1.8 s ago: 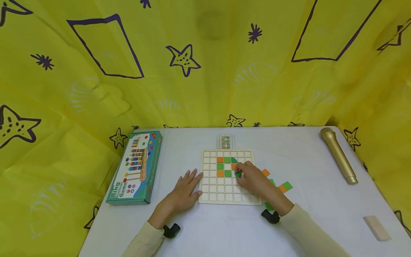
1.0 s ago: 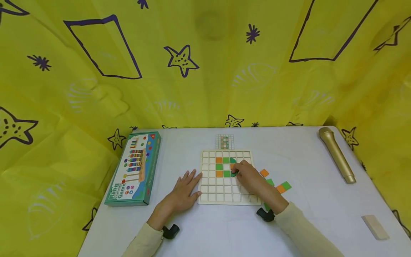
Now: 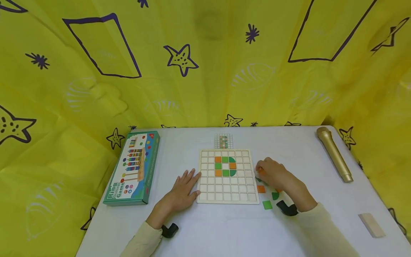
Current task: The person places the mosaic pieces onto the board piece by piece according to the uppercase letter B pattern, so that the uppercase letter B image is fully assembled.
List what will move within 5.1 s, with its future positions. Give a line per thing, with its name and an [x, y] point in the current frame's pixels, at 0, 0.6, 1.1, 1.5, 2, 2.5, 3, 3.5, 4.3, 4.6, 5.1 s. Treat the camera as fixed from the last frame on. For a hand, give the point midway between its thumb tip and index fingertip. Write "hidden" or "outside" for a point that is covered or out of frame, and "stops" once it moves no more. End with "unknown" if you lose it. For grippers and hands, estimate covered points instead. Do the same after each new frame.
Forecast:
green square tile: [285, 184] [285, 184] [284, 175] [279, 171] [279, 171] [268, 168] [231, 174] [220, 180] stops
right hand: [260, 175] [296, 184] [289, 177] [280, 172] [281, 172] [270, 169] [234, 176] [222, 183] [231, 179] [255, 170] [265, 170]

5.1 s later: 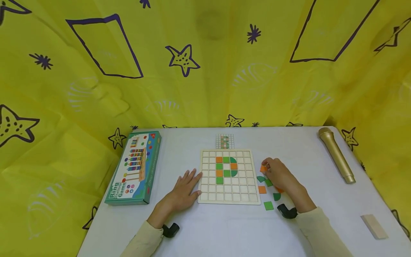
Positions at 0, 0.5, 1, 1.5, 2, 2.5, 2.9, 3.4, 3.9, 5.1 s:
orange square tile: [264, 168] [263, 169] [261, 170] [237, 177] [228, 180] stops
right hand: [267, 170] [266, 170] [263, 170] [240, 178] [230, 183] [231, 184] [233, 182] [261, 179] [262, 176] [262, 176]

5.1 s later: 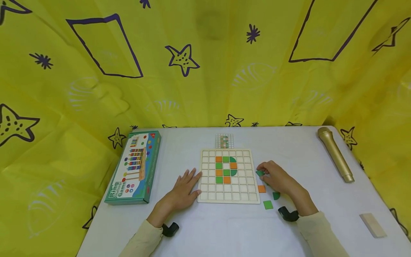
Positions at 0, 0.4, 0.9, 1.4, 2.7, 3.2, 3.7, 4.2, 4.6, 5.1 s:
dark green quarter-circle tile: [259, 173] [259, 172] [242, 179] [235, 181] stops
orange square tile: [280, 188] [280, 188] [280, 188] [280, 188] hidden [279, 187] [280, 184] [281, 178] [280, 175] [275, 174]
right hand: [261, 175] [261, 175] [244, 181] [236, 184] [257, 177] [284, 188] [285, 184] [285, 177] [283, 177] [277, 176]

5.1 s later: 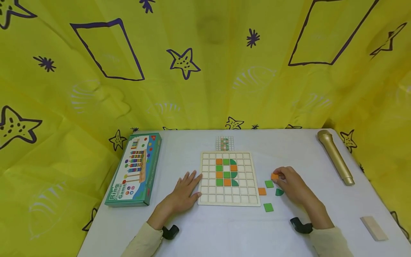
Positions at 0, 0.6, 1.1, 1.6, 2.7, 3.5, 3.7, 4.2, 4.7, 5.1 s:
orange square tile: [275, 176] [227, 188] [219, 190] stops
green square tile: [269, 184] [269, 184] [269, 184] [269, 184] [268, 179] [264, 179] [259, 178] [240, 190] [236, 191] [235, 190]
right hand: [277, 178] [229, 189] [222, 193] [224, 195] [272, 182] [267, 179] [261, 180] [242, 192] [239, 193] [242, 194]

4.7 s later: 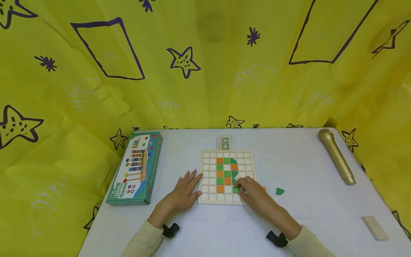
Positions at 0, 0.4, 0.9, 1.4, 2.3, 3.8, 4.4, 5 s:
green square tile: [269, 206] [269, 206] [269, 206] [269, 208] [261, 199] [220, 198] stops
right hand: [240, 192] [243, 193] [269, 193] [271, 211] [263, 201] [224, 202] [240, 192] [267, 193]

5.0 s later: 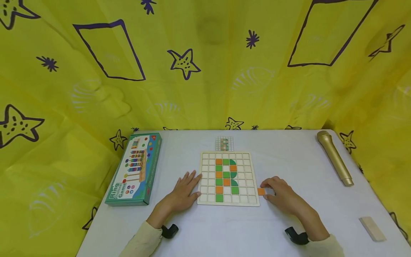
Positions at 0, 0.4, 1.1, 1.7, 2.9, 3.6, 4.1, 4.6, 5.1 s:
orange square tile: [261, 191] [261, 190] [255, 186] [229, 198] stops
right hand: [265, 193] [263, 193] [256, 188] [230, 200] [227, 202] [230, 202] [260, 189] [283, 196] [273, 195]

